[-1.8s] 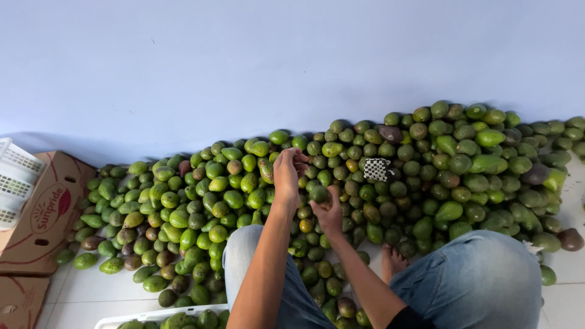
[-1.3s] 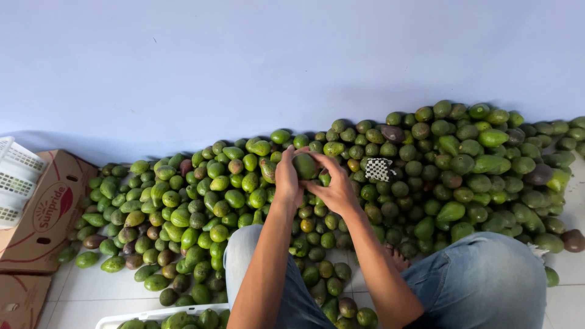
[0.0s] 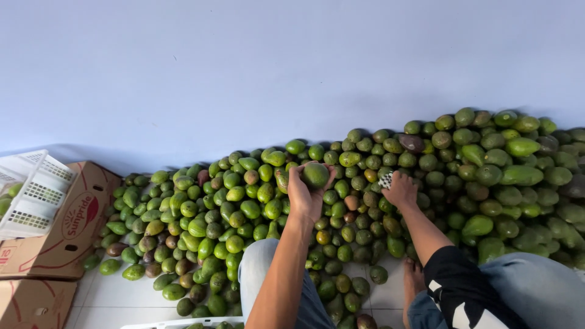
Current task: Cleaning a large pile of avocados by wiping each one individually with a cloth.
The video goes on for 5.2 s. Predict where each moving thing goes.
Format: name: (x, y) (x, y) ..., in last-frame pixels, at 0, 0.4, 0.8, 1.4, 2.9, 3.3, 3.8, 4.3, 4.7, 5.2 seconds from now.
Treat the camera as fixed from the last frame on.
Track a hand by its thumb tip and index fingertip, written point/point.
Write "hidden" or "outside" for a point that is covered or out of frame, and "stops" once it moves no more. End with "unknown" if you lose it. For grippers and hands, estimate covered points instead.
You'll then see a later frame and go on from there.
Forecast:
black-and-white checkered cloth: (386, 180) (358, 147) (351, 141) (357, 154) (347, 153) (344, 152) (348, 148) (351, 151) (349, 150) (343, 150)
green avocado: (314, 175) (317, 176) (317, 170) (334, 159) (332, 163) (329, 162) (334, 162) (336, 162) (333, 162) (331, 165)
left hand: (302, 164)/(316, 159) (303, 163)/(317, 158) (303, 158)/(315, 152) (317, 146)/(332, 141) (317, 154)/(336, 149) (310, 152)/(328, 145) (314, 151)/(333, 147) (317, 154)/(335, 148) (314, 154)/(332, 149) (313, 154)/(331, 152)
right hand: (386, 189)/(394, 178) (352, 142)/(357, 129) (346, 138)/(343, 123) (350, 133)/(355, 138) (340, 148)/(338, 138) (335, 154)/(337, 140) (338, 149)/(341, 136) (343, 146)/(343, 135) (340, 151)/(339, 140) (334, 154)/(332, 140)

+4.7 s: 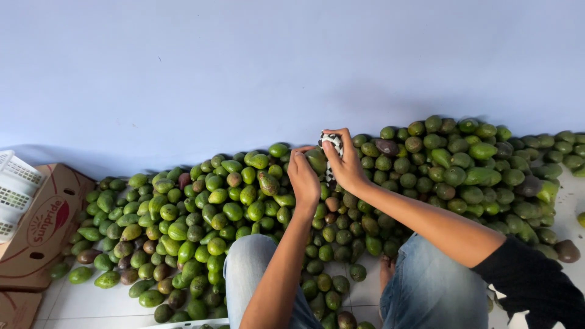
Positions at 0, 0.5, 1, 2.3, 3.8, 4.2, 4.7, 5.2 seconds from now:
black-and-white checkered cloth: (331, 148) (326, 149) (324, 157) (319, 157) (331, 155) (326, 158) (317, 169) (317, 168)
green avocado: (316, 160) (314, 162) (307, 159) (304, 158) (322, 168) (310, 165) (299, 161) (299, 162)
left hand: (298, 152)/(315, 148) (297, 152)/(314, 150) (291, 151)/(310, 146) (293, 152)/(316, 158) (305, 157)/(320, 158) (292, 161)/(309, 162) (295, 157)/(302, 157) (296, 158)/(303, 159)
right hand: (322, 148)/(322, 138) (317, 152)/(315, 139) (316, 160)/(316, 144) (318, 151)/(316, 143) (324, 145)/(322, 147) (319, 155)/(317, 147) (308, 166)/(313, 151) (313, 158)/(315, 143)

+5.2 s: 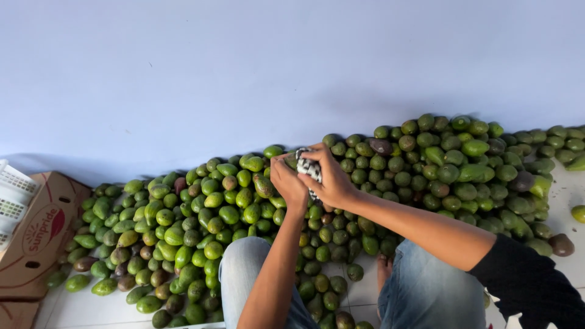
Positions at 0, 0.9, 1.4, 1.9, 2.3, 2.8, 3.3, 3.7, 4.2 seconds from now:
black-and-white checkered cloth: (309, 168) (322, 151) (317, 155) (318, 152) (319, 154) (312, 157) (317, 166) (327, 144) (349, 159)
green avocado: (291, 162) (307, 159) (300, 160) (300, 158) (305, 159) (305, 159) (305, 159) (310, 164) (295, 170)
left hand: (287, 158)/(295, 159) (289, 150)/(304, 151) (285, 155)/(300, 154) (280, 155)/(301, 156) (288, 155)/(302, 153) (306, 155)/(313, 158) (293, 158)/(308, 156) (298, 164)/(314, 164) (293, 172)/(303, 163)
right hand: (304, 158)/(306, 143) (322, 140)/(320, 138) (314, 142)/(315, 136) (315, 142)/(316, 136) (309, 153)/(310, 145) (304, 163)/(307, 149) (310, 181)/(311, 158) (319, 143)/(324, 127) (352, 164)/(352, 148)

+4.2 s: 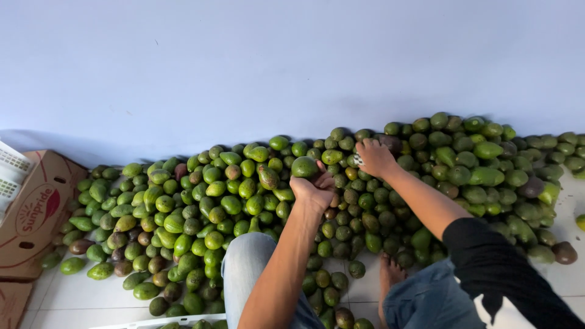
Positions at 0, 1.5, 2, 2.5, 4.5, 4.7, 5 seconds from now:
black-and-white checkered cloth: (358, 159) (377, 181) stops
green avocado: (304, 168) (203, 256) hidden hidden hidden hidden hidden
left hand: (302, 170)/(314, 161) (190, 255)/(208, 247) unknown
right hand: (361, 163)/(361, 148) (209, 265)/(192, 241) unknown

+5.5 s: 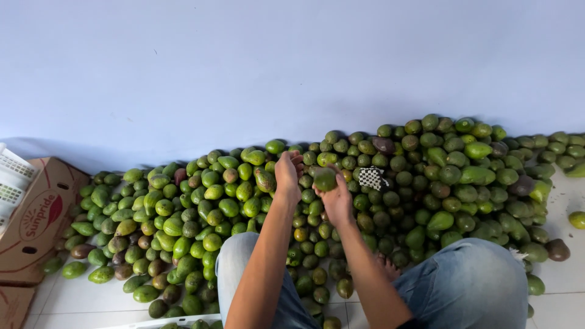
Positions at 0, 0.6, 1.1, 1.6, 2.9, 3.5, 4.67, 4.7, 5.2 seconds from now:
black-and-white checkered cloth: (371, 178) (371, 178) (370, 166) (342, 136) (328, 136) (316, 142) (329, 145) (328, 145) (325, 137)
green avocado: (324, 179) (301, 163) (302, 165) (304, 160) (307, 152) (293, 146) (304, 149) stops
left hand: (291, 153)/(299, 151) (288, 152)/(293, 159) (288, 154)/(296, 159) (293, 146)/(295, 151) (286, 150)/(300, 141) (280, 147)/(291, 140) (280, 144)/(301, 139) stops
right hand: (338, 171)/(329, 164) (337, 159)/(336, 159) (365, 188)/(368, 178) (331, 137)/(344, 129) (317, 131)/(322, 132) (295, 152)/(309, 136) (320, 126)/(322, 132) (322, 126)/(323, 133) (325, 110)/(335, 119)

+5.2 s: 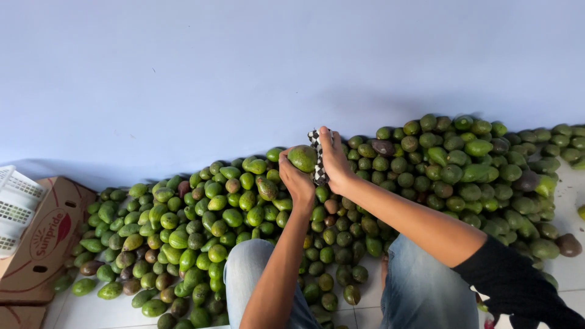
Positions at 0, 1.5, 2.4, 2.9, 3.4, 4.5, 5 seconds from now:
black-and-white checkered cloth: (317, 154) (328, 159) (336, 157) (330, 156) (318, 163) (321, 153) (311, 162)
green avocado: (303, 158) (289, 161) (319, 162) (318, 164) (301, 165) (308, 162) hidden
left hand: (280, 157)/(301, 151) (270, 158)/(278, 153) (296, 148)/(312, 150) (294, 155)/(317, 151) (280, 157)/(303, 161) (285, 157)/(299, 158) (301, 159)/(313, 162)
right hand: (321, 121)/(333, 128) (317, 167)/(317, 153) (329, 129)/(325, 143) (324, 121)/(334, 129) (313, 140)/(313, 145) (310, 145)/(314, 141) (301, 176)/(304, 158)

